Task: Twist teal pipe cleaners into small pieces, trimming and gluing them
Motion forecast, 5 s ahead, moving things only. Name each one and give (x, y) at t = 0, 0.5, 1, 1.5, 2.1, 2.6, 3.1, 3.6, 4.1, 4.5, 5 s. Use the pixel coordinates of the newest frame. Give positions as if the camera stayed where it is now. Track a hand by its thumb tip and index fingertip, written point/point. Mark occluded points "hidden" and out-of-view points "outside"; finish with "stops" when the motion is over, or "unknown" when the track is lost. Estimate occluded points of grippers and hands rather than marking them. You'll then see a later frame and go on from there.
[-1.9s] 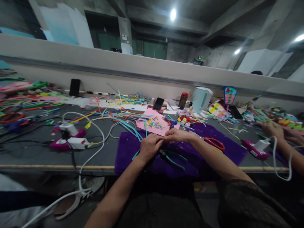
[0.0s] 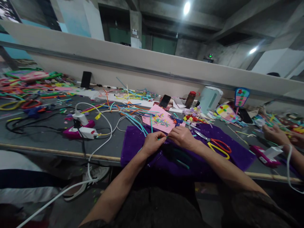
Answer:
teal pipe cleaner: (167, 137) (170, 137) (177, 133) (172, 130) (170, 143) (168, 143) (170, 141) (170, 136) (177, 138) (174, 138) (180, 125)
left hand: (166, 139)/(167, 139) (168, 141)/(170, 141) (162, 131)/(161, 127) (167, 121)/(166, 123) (175, 132)/(174, 137) (174, 131)/(171, 134) (176, 134)/(174, 137) (174, 130)/(171, 134) (168, 125)/(167, 125) (161, 120)/(160, 121) (160, 119)/(160, 120)
right hand: (170, 138)/(169, 137) (172, 141)/(172, 143) (172, 132)/(169, 130) (168, 127)/(170, 129) (175, 120)/(171, 120) (175, 120)/(172, 122) (178, 120)/(175, 121) (170, 126)/(170, 128) (169, 130)/(170, 132) (168, 133)/(170, 136) (180, 125)/(181, 128)

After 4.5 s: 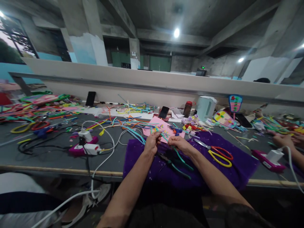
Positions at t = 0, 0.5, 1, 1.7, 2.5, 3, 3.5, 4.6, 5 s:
teal pipe cleaner: (174, 148) (179, 134) (182, 128) stops
teal pipe cleaner: (151, 132) (151, 132) (150, 148) (155, 144) (166, 145) (163, 151) (161, 149) (162, 147) (159, 147)
left hand: (161, 132)/(160, 133) (160, 130)/(160, 131) (141, 125)/(140, 124) (143, 127)/(144, 127) (166, 132)/(167, 134) (170, 138)/(171, 137) (170, 136)/(168, 138) (169, 135)/(167, 136) (166, 133)/(165, 134)
right hand: (168, 143)/(170, 146) (179, 134)/(180, 138) (182, 128)/(182, 126) (163, 133)/(165, 137) (168, 135)/(167, 141) (176, 132)/(172, 129) (173, 139)/(170, 138) (169, 140)/(165, 134) (171, 135)/(171, 136)

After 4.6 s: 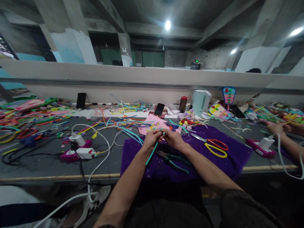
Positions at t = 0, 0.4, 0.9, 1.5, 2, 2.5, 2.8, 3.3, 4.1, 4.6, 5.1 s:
left hand: (164, 133)/(163, 133) (161, 131)/(160, 131) (165, 135)/(164, 134) (165, 135)/(162, 131) (165, 138)/(164, 136) (167, 137)/(163, 135) (167, 140)/(165, 135) (167, 138)/(164, 133) (169, 136)/(168, 139) (169, 134)/(171, 138) (168, 135)/(169, 136)
right hand: (164, 138)/(160, 132) (166, 133)/(167, 133) (165, 132)/(162, 130) (166, 137)/(162, 129) (167, 138)/(160, 134) (165, 139)/(163, 137) (167, 133)/(167, 135) (163, 136)/(161, 137) (167, 130)/(167, 135) (172, 125)/(171, 128) (169, 128)/(168, 131)

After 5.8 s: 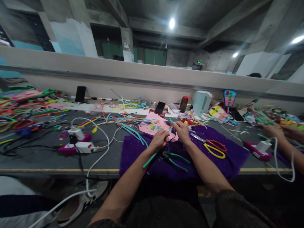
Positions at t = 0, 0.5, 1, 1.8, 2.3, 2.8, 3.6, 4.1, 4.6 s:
teal pipe cleaner: (158, 151) (163, 146) (164, 137) (161, 140) (163, 139) (169, 134) (176, 132) (168, 137) (162, 144)
left hand: (169, 132)/(170, 136) (169, 133)/(170, 136) (170, 134)/(171, 135) (169, 134)/(169, 133) (169, 135)/(170, 132) (169, 135)/(170, 137) (174, 140)/(176, 148) (164, 131)/(165, 135) (168, 135)/(166, 137)
right hand: (173, 124)/(173, 129) (175, 123)/(175, 128) (177, 122)/(175, 126) (169, 128)/(170, 131) (169, 127)/(171, 131) (180, 120)/(181, 124) (186, 118)/(187, 122) (176, 124)/(178, 127) (171, 126)/(170, 129)

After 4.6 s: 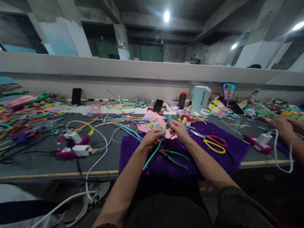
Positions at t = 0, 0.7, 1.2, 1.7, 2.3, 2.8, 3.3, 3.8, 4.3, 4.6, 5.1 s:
teal pipe cleaner: (161, 142) (158, 148) (160, 148) (163, 147) (161, 145) (174, 143) (180, 145) (167, 122) (166, 119) (167, 117) (166, 116)
left hand: (166, 134)/(164, 136) (165, 134)/(162, 135) (164, 131)/(162, 132) (164, 132)/(160, 131) (161, 130)/(158, 129) (162, 129)/(161, 131) (165, 136)/(163, 139) (160, 128)/(159, 131) (164, 132)/(163, 135) (163, 132)/(163, 134) (163, 130)/(163, 134)
right hand: (169, 124)/(168, 128) (166, 132)/(163, 131) (164, 131)/(161, 129) (164, 132)/(163, 131) (161, 134)/(161, 131) (166, 133)/(164, 135) (167, 136)/(166, 138) (165, 130)/(163, 127) (165, 129)/(166, 130) (165, 130)/(166, 131) (166, 127)/(167, 133)

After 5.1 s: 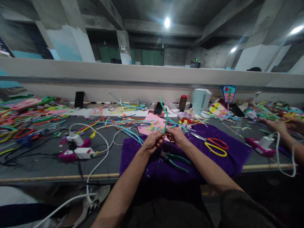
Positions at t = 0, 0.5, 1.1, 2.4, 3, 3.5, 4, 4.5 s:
teal pipe cleaner: (167, 118) (169, 119) (171, 123) (172, 125) (170, 127) (169, 122) (170, 123) (168, 125)
right hand: (167, 129)/(168, 135) (166, 132)/(167, 135) (166, 133)/(165, 133) (167, 133)/(167, 135) (165, 135)/(166, 136) (168, 133)/(167, 131) (165, 136)/(162, 132) (165, 135)/(166, 137)

